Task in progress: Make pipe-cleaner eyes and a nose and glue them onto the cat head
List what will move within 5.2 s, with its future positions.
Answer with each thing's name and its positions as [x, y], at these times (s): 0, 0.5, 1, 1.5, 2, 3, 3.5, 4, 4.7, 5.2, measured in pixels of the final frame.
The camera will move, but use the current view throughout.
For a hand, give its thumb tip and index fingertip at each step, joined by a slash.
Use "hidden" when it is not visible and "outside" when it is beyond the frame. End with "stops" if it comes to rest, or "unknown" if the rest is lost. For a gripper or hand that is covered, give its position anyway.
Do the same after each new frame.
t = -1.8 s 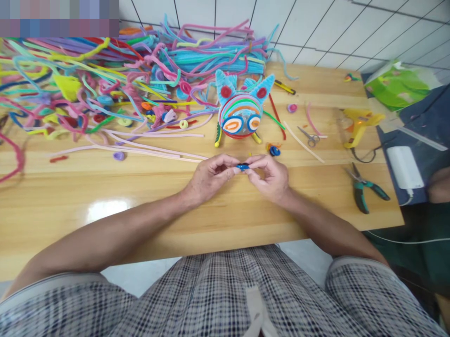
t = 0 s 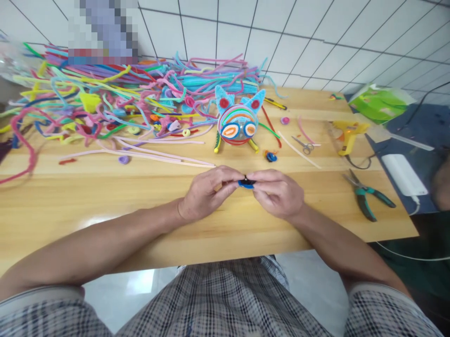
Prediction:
blue and black pipe-cleaner eye: [247, 183] [245, 180] [247, 174] [246, 174] [243, 170] [239, 167] [239, 169] [240, 170] [235, 167] [238, 169]
left hand: [239, 185]/[244, 181] [244, 165]/[235, 183] [242, 175]/[238, 174] [244, 176]/[237, 177] [239, 173]/[236, 175] [237, 170]/[230, 169] [237, 172]/[230, 170] [237, 172]/[230, 171] [239, 168]/[227, 168] [243, 170]/[230, 170]
right hand: [251, 186]/[245, 193] [250, 185]/[245, 190] [251, 178]/[252, 179] [249, 177]/[250, 177] [241, 174]/[249, 174] unknown

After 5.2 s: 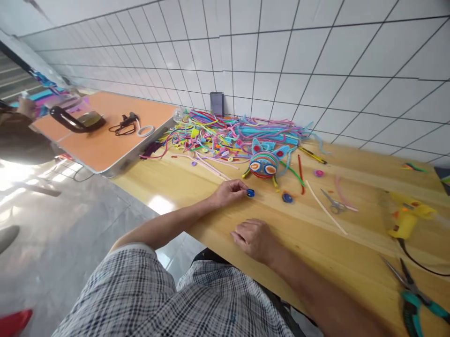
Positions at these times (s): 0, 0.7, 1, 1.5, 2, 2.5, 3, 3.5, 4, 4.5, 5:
right hand: [234, 231]/[239, 239] [253, 203]/[259, 202] [254, 195]/[258, 194] [251, 196]/[256, 197] stops

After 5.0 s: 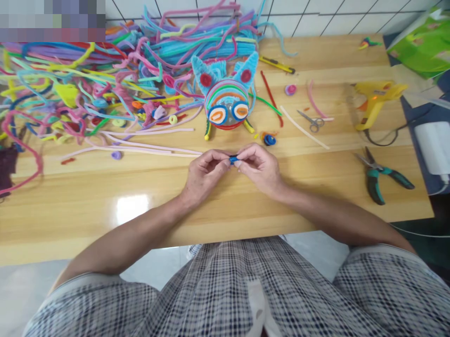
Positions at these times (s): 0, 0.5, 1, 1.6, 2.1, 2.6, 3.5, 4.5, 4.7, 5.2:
left hand: [233, 161]/[231, 163] [232, 162]/[232, 163] [233, 163]/[231, 166] [233, 163]/[231, 164] [229, 165]/[233, 163] [227, 167]/[234, 169] [229, 166]/[233, 170] [227, 165]/[231, 169] stops
right hand: [233, 163]/[239, 161] [233, 163]/[239, 161] [233, 163]/[237, 163] [233, 163]/[239, 161] [239, 163]/[237, 166] [242, 168]/[233, 170] [240, 166]/[234, 170] stops

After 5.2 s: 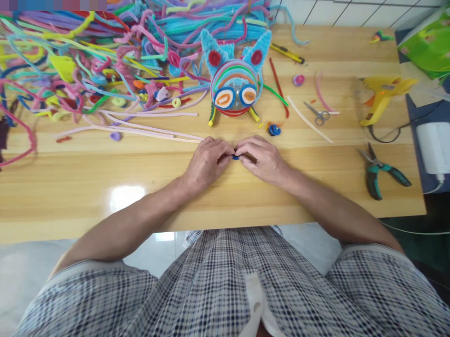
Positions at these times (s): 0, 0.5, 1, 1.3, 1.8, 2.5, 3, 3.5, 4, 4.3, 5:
bundle of mostly light-blue pipe cleaners: [211, 24] [211, 24] [211, 24] [211, 24] [211, 24] [214, 27] outside [233, 28] stops
bundle of multicolored pipe cleaners: [63, 22] [63, 22] [63, 22] [63, 22] [63, 22] [63, 22] [63, 22] [63, 22] [63, 22] [74, 33] outside
left hand: [228, 154]/[233, 157] [226, 155]/[234, 156] [226, 156]/[234, 158] [226, 156]/[234, 158] [229, 155]/[235, 156] [198, 41]/[203, 7] outside [186, 11]/outside [106, 52]/[108, 5] [102, 55]/[112, 47] [46, 0]/outside

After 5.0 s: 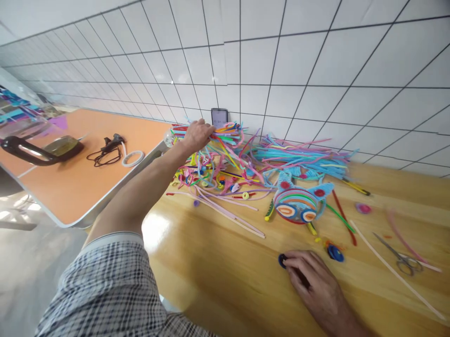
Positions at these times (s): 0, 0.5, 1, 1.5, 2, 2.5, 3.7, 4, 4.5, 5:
bundle of multicolored pipe cleaners: [205, 134] [212, 141] stops
long pale pink pipe cleaners: [225, 212] [225, 212] [225, 212] [225, 212] [225, 212] [224, 215] [226, 188] [214, 188] stops
left hand: [207, 137]/[211, 134] [216, 159]/[217, 141] [222, 176]/[221, 163] [224, 179]/[220, 164] [224, 174]/[219, 160] [220, 172]/[219, 165] [212, 183]/[210, 177] [212, 190]/[214, 190] [261, 250]/[264, 250] [280, 254]/[287, 252]

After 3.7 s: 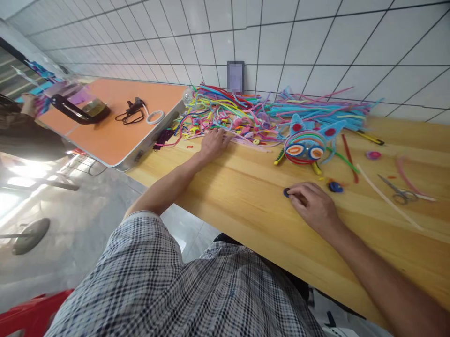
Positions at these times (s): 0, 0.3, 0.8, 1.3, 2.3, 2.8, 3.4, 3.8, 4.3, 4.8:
long pale pink pipe cleaners: [239, 141] [228, 141] stops
small metal scissors: [399, 193] [399, 193] [399, 193] [399, 193] [399, 193] [399, 193] [399, 193] [399, 193] [380, 191] [359, 188]
left hand: [226, 138]/[223, 135] [226, 144]/[228, 146] [269, 186]/[272, 187] [285, 187]/[292, 189] [283, 188]/[288, 189] [284, 190]/[291, 191] [285, 188]/[291, 191] [284, 186]/[287, 191] [284, 187]/[288, 190] [283, 191]/[296, 190]
right hand: [291, 193]/[287, 195] [291, 193]/[286, 195] [292, 194]/[287, 195] [294, 193]/[291, 194] [295, 195]/[291, 193] [295, 193]/[293, 194] [299, 190]/[297, 193] [399, 168]/[395, 171] [396, 181]/[398, 188] [340, 189]/[345, 184]

